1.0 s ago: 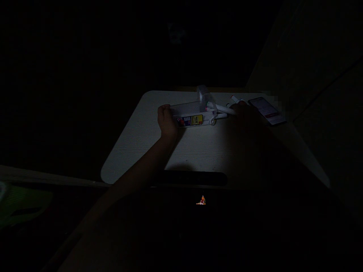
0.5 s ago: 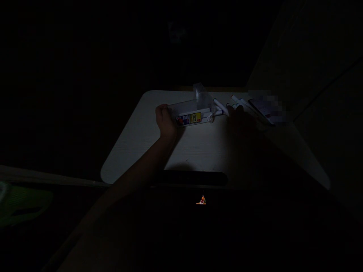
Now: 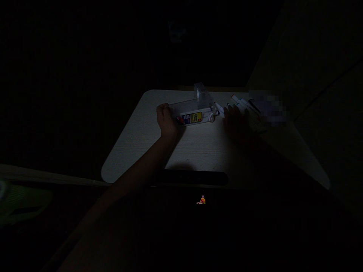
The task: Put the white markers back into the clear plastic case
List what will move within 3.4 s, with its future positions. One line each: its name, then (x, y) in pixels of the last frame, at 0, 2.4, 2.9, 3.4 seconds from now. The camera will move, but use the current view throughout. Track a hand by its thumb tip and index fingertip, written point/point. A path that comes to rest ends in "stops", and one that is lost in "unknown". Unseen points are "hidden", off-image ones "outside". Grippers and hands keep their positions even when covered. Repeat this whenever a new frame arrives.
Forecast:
white marker: hidden (213, 112) (239, 98) (246, 104)
right hand: (225, 118)/(223, 108) (231, 116)/(225, 112) (245, 109)/(252, 106) (243, 111)/(251, 110)

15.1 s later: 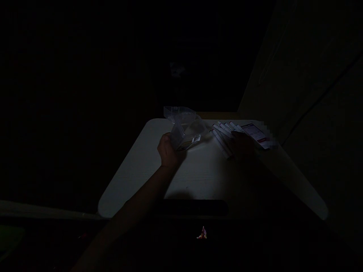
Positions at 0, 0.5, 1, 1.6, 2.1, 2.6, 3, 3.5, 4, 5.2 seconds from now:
white marker with red caps: (233, 134) (241, 111) (225, 131) (216, 134) (207, 138) (195, 139) (195, 139) (195, 139) (195, 139) (193, 143)
white marker with green caps: (222, 144) (222, 144) (222, 144) (222, 144) (222, 144) (222, 144) (224, 145) (224, 145) (222, 151) (232, 134)
right hand: (231, 138)/(228, 133) (255, 113)/(257, 112) (235, 123)/(244, 111) (227, 128)/(230, 118) (226, 130)/(227, 121) (227, 142)/(224, 140) (225, 145)/(224, 142) (221, 149)/(223, 147) (223, 152)/(221, 144) (247, 120)/(256, 108)

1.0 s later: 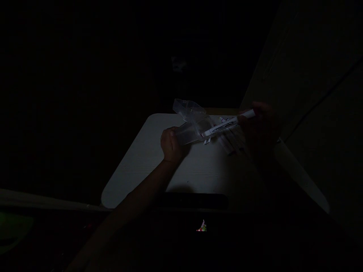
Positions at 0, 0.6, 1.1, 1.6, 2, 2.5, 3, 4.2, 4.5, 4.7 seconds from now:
white marker with red caps: (228, 125) (219, 129) (209, 132) (196, 134) (196, 134) (197, 133) (196, 134) (194, 138) hidden hidden
white marker with green caps: (224, 144) (224, 144) (224, 144) (224, 144) (227, 138) (227, 138) (225, 144) (237, 123) (228, 128) hidden
right hand: (239, 117)/(248, 104) (230, 122)/(233, 112) (229, 124)/(230, 115) (229, 137)/(226, 136) (227, 140)/(226, 138) (223, 144)/(225, 142) (224, 147)/(223, 140) (251, 113)/(261, 100) (241, 118)/(249, 107) (234, 122)/(238, 113)

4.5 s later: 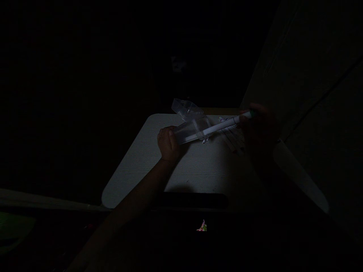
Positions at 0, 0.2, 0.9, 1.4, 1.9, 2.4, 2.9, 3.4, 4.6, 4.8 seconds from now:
white marker with green caps: (221, 126) (214, 129) (207, 135) (199, 138) stops
white marker with pink caps: hidden hidden hidden hidden (223, 135) (223, 136) (224, 139) (226, 134) (236, 127) (237, 127)
right hand: (240, 118)/(247, 106) (232, 121)/(237, 112) (222, 126)/(224, 121) (224, 128)/(221, 124) (223, 142)/(221, 136) (224, 143)/(226, 140) (224, 146)/(224, 139) (226, 137)/(224, 131) (237, 119)/(246, 104) (237, 119)/(245, 105)

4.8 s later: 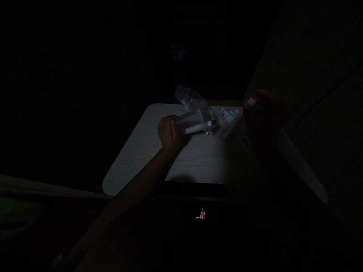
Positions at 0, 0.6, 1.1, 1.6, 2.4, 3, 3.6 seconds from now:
white marker with pink caps: (240, 117) (241, 116) (244, 114) (255, 105) (226, 114) (216, 120) (207, 125)
right hand: (241, 108)/(251, 92) (246, 103)/(253, 91) (250, 101)/(257, 89) (272, 96)/(296, 71) (241, 108)/(249, 96) (235, 112)/(242, 100) (226, 115)/(226, 112)

